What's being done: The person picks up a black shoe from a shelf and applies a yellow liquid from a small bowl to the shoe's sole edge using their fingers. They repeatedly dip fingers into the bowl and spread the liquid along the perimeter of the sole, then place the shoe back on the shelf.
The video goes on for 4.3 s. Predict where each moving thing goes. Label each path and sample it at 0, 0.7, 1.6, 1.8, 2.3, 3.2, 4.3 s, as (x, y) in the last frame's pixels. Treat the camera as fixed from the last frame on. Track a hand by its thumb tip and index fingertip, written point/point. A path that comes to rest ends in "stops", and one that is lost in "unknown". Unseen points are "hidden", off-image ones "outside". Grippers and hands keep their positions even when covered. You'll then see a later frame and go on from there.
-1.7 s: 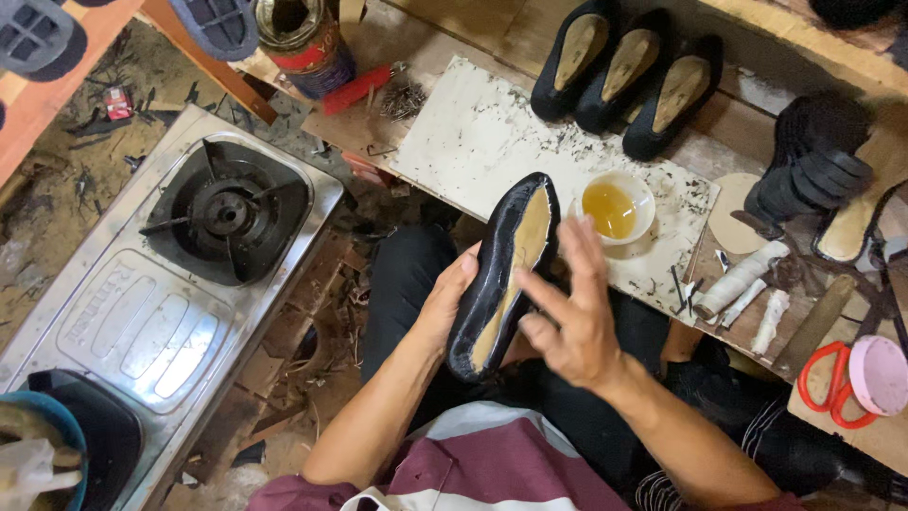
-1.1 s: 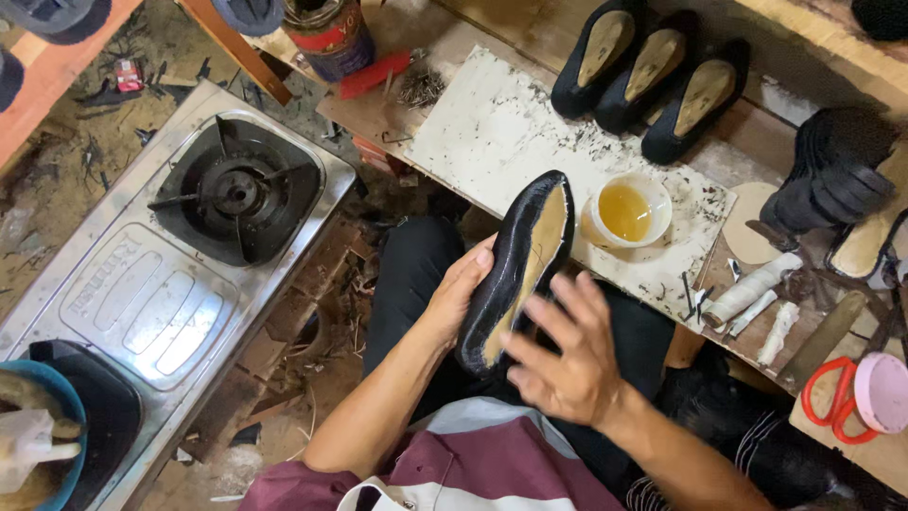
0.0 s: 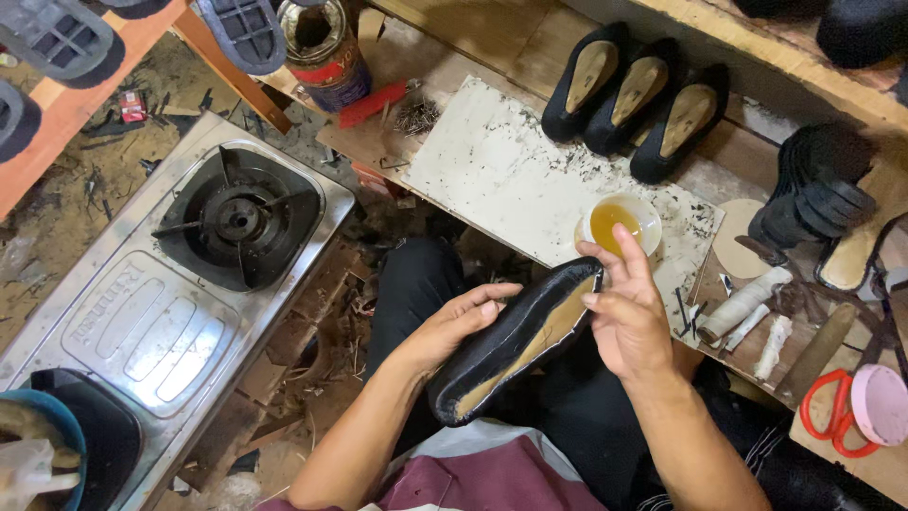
black flat shoe on a wooden last: (516, 341) (448, 157) outside outside (410, 1) stops
black flat shoe on a wooden last: (585, 82) (585, 82) (585, 82) (585, 82) (585, 82) (558, 90) (474, 337)
left hand: (489, 306)/(519, 293) (383, 194)/(410, 184) outside outside outside (535, 89)/(544, 88) (446, 297)/(484, 280)
right hand: (596, 301)/(621, 225) (552, 326)/(554, 285) (491, 332)/(496, 306) (489, 331)/(495, 306) (491, 341)/(498, 317) (502, 364)/(507, 347) (598, 274)/(620, 248)

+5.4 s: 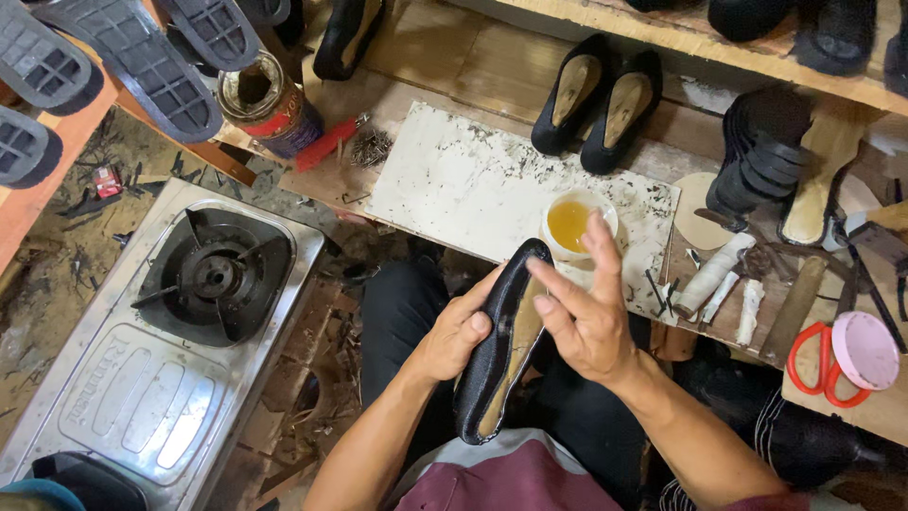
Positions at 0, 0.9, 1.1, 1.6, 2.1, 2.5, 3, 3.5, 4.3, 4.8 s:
black flat shoe on a wooden last: (502, 342) (501, 340) (496, 339) (477, 331) (498, 342) (498, 343) (497, 347) (495, 346) (484, 323) (459, 304)
left hand: (485, 320)/(511, 264) (494, 318)/(510, 264) (490, 307)/(503, 259) (461, 298)/(473, 255) (486, 323)/(497, 269) (487, 324)/(499, 271) (490, 314)/(505, 269) (488, 300)/(508, 266) (456, 274)/(492, 277) (425, 298)/(453, 271)
right hand: (540, 300)/(532, 268) (533, 300)/(521, 282) (532, 307)/(521, 288) (556, 262)/(574, 229) (519, 335)/(511, 286) (543, 305)/(529, 281) (531, 310)/(517, 288) (527, 312)/(515, 291) (535, 311)/(533, 287) (570, 250)/(585, 236)

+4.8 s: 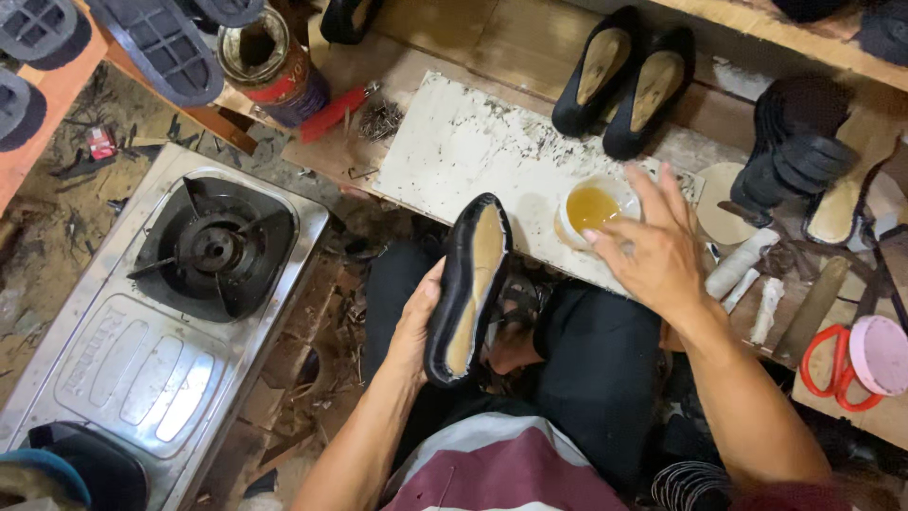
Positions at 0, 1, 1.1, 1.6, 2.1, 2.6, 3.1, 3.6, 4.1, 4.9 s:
black flat shoe on a wooden last: (468, 291) (513, 292) (511, 291) (516, 297) (516, 299) (517, 309) (497, 283) (514, 258) (523, 257) (527, 270)
left hand: (434, 284)/(463, 255) (487, 294)/(498, 250) (489, 292)/(499, 249) (494, 299)/(505, 254) (493, 300)/(506, 257) (486, 307)/(505, 267) (464, 290)/(482, 245) (484, 270)/(494, 223) (493, 269)/(502, 223) (503, 265)/(520, 233)
right hand: (587, 239)/(603, 226) (526, 343)/(509, 320) (530, 340)/(513, 316) (542, 305)/(528, 283) (532, 338)/(517, 319) (543, 304)/(530, 278) (575, 251)/(596, 217) (533, 365)/(517, 317) (539, 340)/(523, 307) (516, 371)/(497, 339)

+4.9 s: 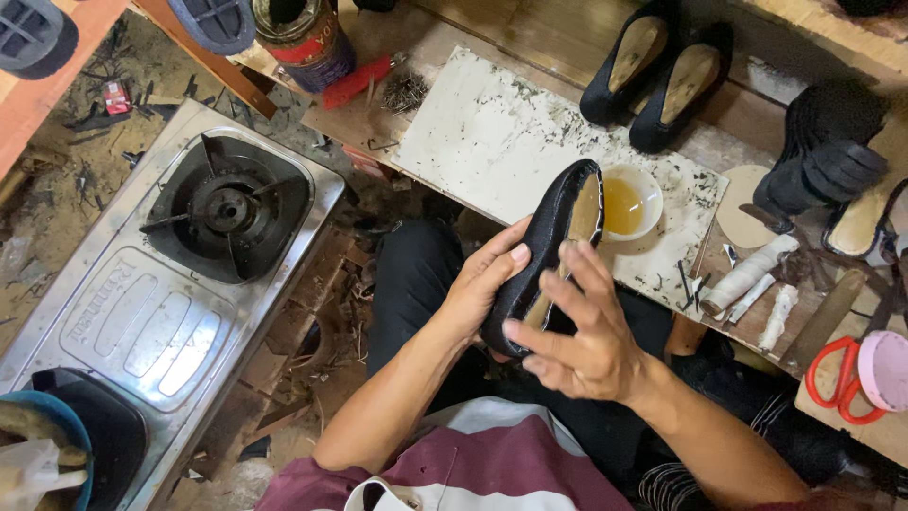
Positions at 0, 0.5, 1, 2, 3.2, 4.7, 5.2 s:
black flat shoe on a wooden last: (545, 258) (548, 263) (509, 214) (502, 288) (534, 298) (513, 286) (532, 295)
left hand: (522, 251)/(539, 221) (525, 248)/(553, 223) (483, 244)/(491, 190) (469, 273)/(505, 233) (512, 290)/(535, 246) (481, 264)/(513, 225) (504, 282)/(525, 237)
right hand: (529, 357)/(512, 324) (528, 360)/(509, 329) (522, 358)/(579, 280) (611, 231)/(626, 229) (595, 257)/(593, 229) (599, 244)/(622, 223) (558, 295)/(555, 251)

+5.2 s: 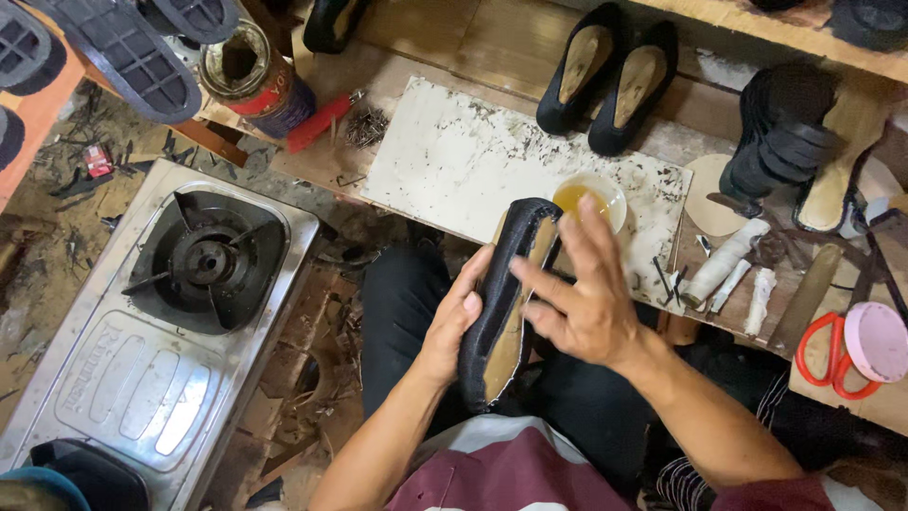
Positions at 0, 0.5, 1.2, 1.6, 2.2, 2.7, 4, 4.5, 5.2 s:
black flat shoe on a wooden last: (505, 305) (509, 308) (496, 300) (505, 298) (508, 301) (514, 306) (496, 299) (507, 287) (516, 285)
left hand: (473, 297)/(494, 249) (481, 301)/(499, 252) (458, 287)/(487, 243) (465, 296)/(490, 248) (475, 303)/(494, 249) (481, 306)/(500, 253) (458, 295)/(480, 244) (469, 288)/(490, 234) (479, 275)/(501, 233)
right hand: (528, 303)/(519, 260) (531, 295)/(518, 272) (557, 252)/(576, 215) (548, 318)/(536, 287) (523, 328)/(510, 304) (536, 308)/(524, 286) (561, 246)/(584, 210) (536, 330)/(523, 295) (516, 345)/(500, 315)

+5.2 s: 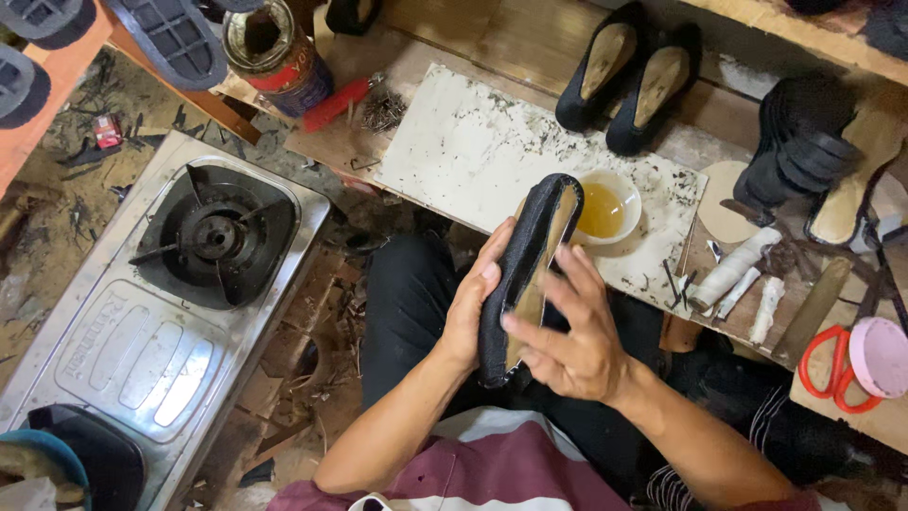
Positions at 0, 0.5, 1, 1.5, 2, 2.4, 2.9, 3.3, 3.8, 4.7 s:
black flat shoe on a wooden last: (528, 280) (530, 281) (523, 279) (497, 268) (501, 262) (514, 262) (516, 268) (510, 270) (512, 271) (497, 266)
left hand: (492, 267)/(515, 227) (497, 259)/(515, 225) (490, 253)/(511, 222) (457, 251)/(489, 213) (460, 243)/(492, 211) (476, 243)/(507, 207) (481, 247)/(509, 208) (479, 244)/(513, 209) (482, 241)/(524, 216) (451, 231)/(510, 239)
right hand: (526, 339)/(511, 309) (522, 342)/(509, 315) (521, 351)/(513, 324) (578, 242)/(600, 213) (594, 228)/(603, 235) (499, 354)/(481, 310) (511, 335)/(493, 309) (506, 357)/(488, 332) (502, 364)/(485, 341) (585, 235)/(604, 224)

